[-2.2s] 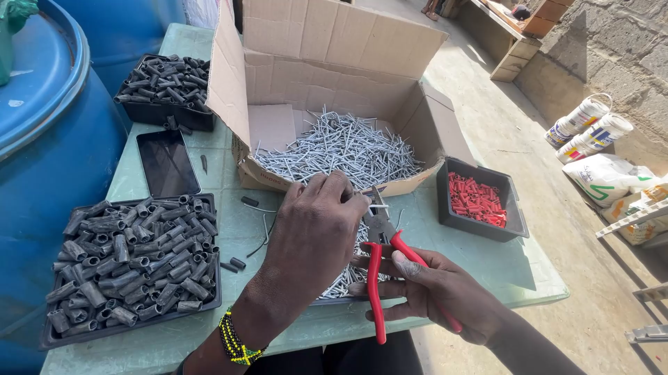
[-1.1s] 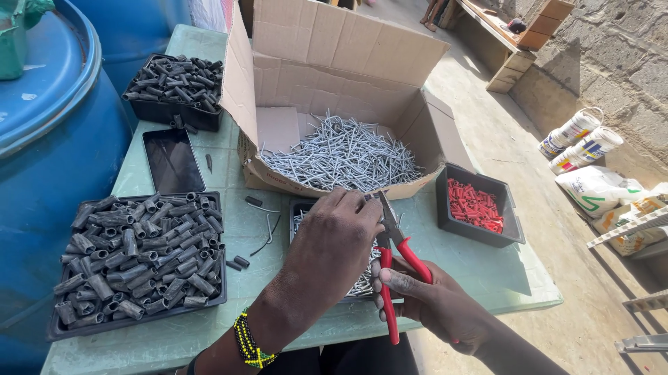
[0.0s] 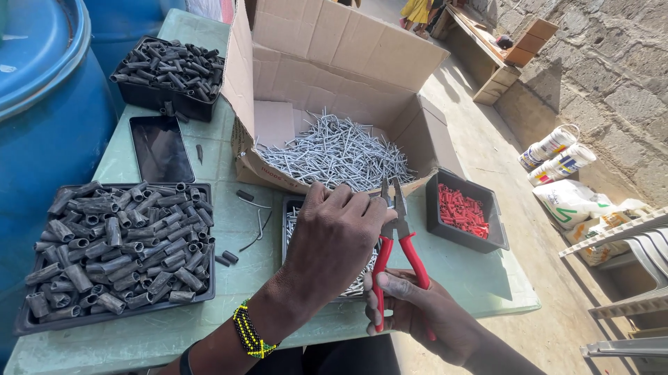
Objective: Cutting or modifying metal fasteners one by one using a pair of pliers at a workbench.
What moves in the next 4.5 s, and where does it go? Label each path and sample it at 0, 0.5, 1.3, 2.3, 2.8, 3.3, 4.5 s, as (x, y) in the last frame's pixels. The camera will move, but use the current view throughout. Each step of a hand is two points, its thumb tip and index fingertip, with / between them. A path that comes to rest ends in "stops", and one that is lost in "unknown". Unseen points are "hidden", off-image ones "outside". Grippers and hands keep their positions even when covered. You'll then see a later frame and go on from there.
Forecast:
red-handled pliers: (397, 237) (400, 238) (400, 236) (404, 237) (402, 234) (413, 241) (398, 236)
thin silver metal fasteners: (399, 212) (397, 209) hidden hidden hidden hidden (383, 204)
left hand: (399, 210)/(372, 219) (404, 212)/(376, 226) (404, 213)/(378, 221) (407, 213)/(378, 226) (405, 209)/(377, 222) (416, 218)/(386, 235) (384, 202)/(366, 222)
right hand: (377, 278)/(363, 288) (371, 271)/(367, 295) (376, 269)/(370, 293) (375, 276)/(373, 286) (387, 279)/(385, 292) (388, 270)/(394, 296) (408, 263)/(366, 259)

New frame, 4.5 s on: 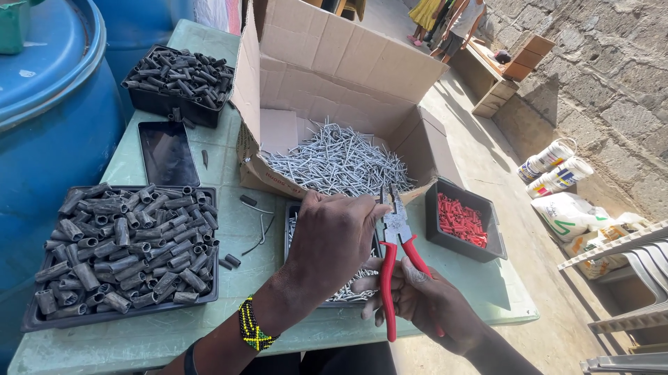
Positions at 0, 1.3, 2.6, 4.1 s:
red-handled pliers: (398, 241) (393, 252) (392, 259) (392, 259)
left hand: (385, 207)/(368, 226) (375, 203)/(377, 205) (366, 234)/(375, 233) (379, 230)/(369, 234)
right hand: (407, 267)/(366, 263) (400, 273)/(366, 277) (400, 276)/(368, 273) (394, 278)/(369, 276)

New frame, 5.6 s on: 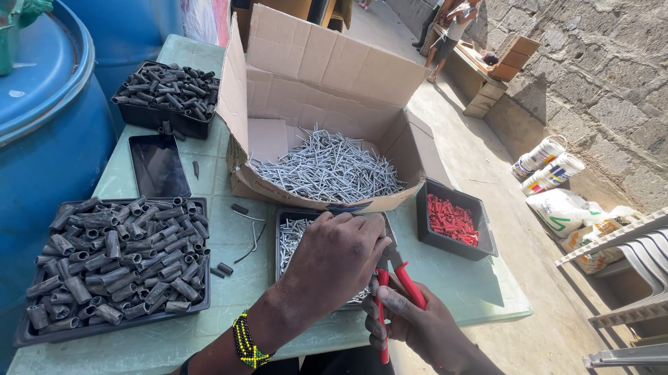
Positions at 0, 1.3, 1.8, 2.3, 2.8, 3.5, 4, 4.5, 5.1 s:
left hand: (387, 239)/(375, 242) (396, 236)/(386, 251) (378, 222)/(367, 229) (389, 223)/(374, 240) (381, 221)/(373, 231) (391, 224)/(378, 241) (380, 223)/(375, 243) (386, 226)/(380, 241) (391, 243)/(388, 260)
right hand: (375, 291)/(370, 296) (379, 310)/(367, 333) (383, 296)/(357, 312) (384, 273)/(365, 308) (377, 291)/(353, 315) (371, 288)/(368, 316) (364, 306)/(373, 329) (366, 310)/(374, 325) (362, 312)/(377, 345)

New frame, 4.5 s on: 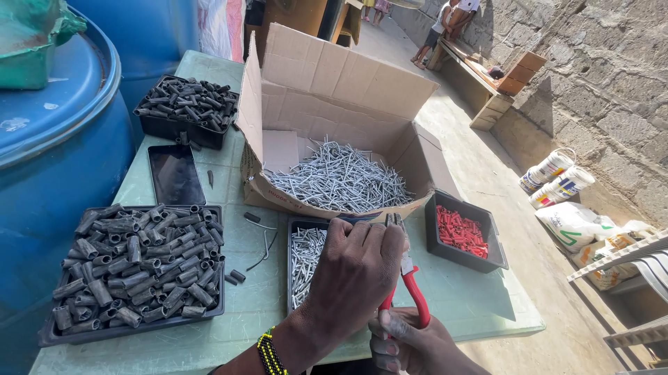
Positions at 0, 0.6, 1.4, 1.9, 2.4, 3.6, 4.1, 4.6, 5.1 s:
red-handled pliers: (401, 272) (410, 285) (400, 275) (396, 269) (415, 275) (399, 266) (394, 269) (418, 286) (421, 294)
left hand: (399, 235)/(394, 250) (405, 251)/(402, 268) (404, 236)/(398, 254) (409, 234)/(392, 246) (426, 254)/(405, 263) (380, 213)/(373, 215) (368, 213)/(356, 217) (372, 205)/(356, 207) (381, 175)/(382, 174)
right hand: (377, 318)/(386, 334) (373, 321)/(388, 355) (372, 322)/(390, 349) (379, 320)/(372, 328) (384, 303)/(387, 319) (408, 296)/(364, 279) (392, 301)/(373, 301) (427, 314)/(387, 298) (433, 322)/(395, 304)

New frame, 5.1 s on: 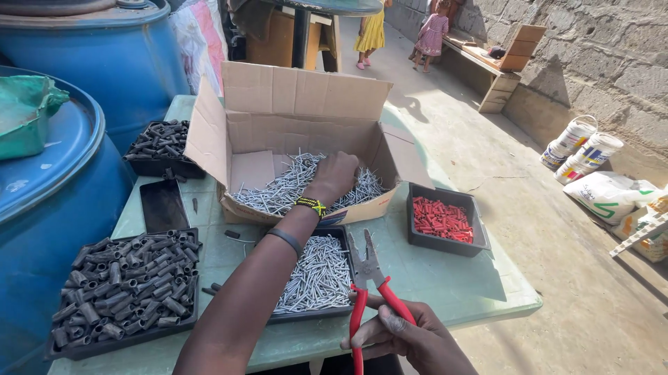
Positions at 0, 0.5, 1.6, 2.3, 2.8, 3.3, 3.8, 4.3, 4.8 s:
red-handled pliers: (372, 284) (359, 275) (335, 267) (358, 282) (339, 265) (345, 267) (347, 264) (348, 257) (334, 267)
thin silver metal fasteners: hidden (348, 165) (308, 223) hidden hidden hidden (325, 220) hidden hidden
left hand: (352, 179)/(353, 178) (350, 167)/(344, 169) (300, 238)/(308, 241) (337, 261)/(331, 261) (317, 237)/(314, 242) (323, 237)/(317, 249) (329, 238)/(324, 243) (375, 343)/(391, 312) (363, 325)/(379, 306)
right hand: (379, 308)/(352, 297) (369, 296)/(345, 284) (341, 281)/(320, 288) (336, 308)/(334, 318) (318, 304)/(310, 321) (324, 297)/(329, 326) (328, 318)/(337, 335) (352, 333)/(351, 338) (348, 340)/(343, 341)

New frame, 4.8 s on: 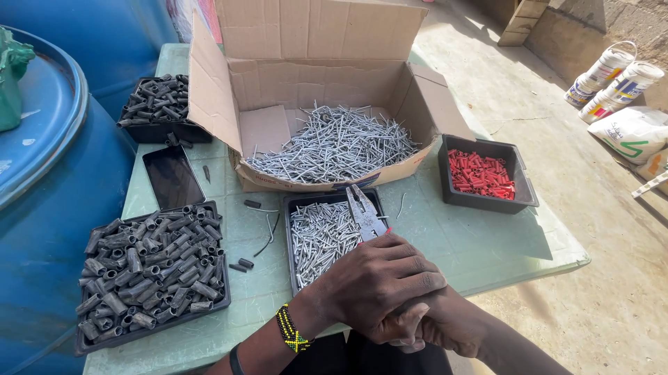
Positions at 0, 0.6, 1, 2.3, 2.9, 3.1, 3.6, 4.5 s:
red-handled pliers: (377, 239) (394, 226) (400, 228) (399, 220) (395, 204) (389, 207) (396, 215) (389, 211)
left hand: (430, 311)/(441, 285) (379, 198)/(362, 202) (394, 212)/(374, 220) (379, 203)/(375, 210) (364, 186)/(368, 202) (356, 181)/(365, 206) (375, 192)/(372, 209) (367, 189)/(361, 210)
right hand: (394, 313)/(388, 314) (387, 274)/(381, 287) (382, 278)/(372, 260) (375, 242)/(396, 274) (378, 238)/(380, 245) (373, 250)/(378, 247) (375, 255)/(376, 262) (373, 251)/(403, 265)

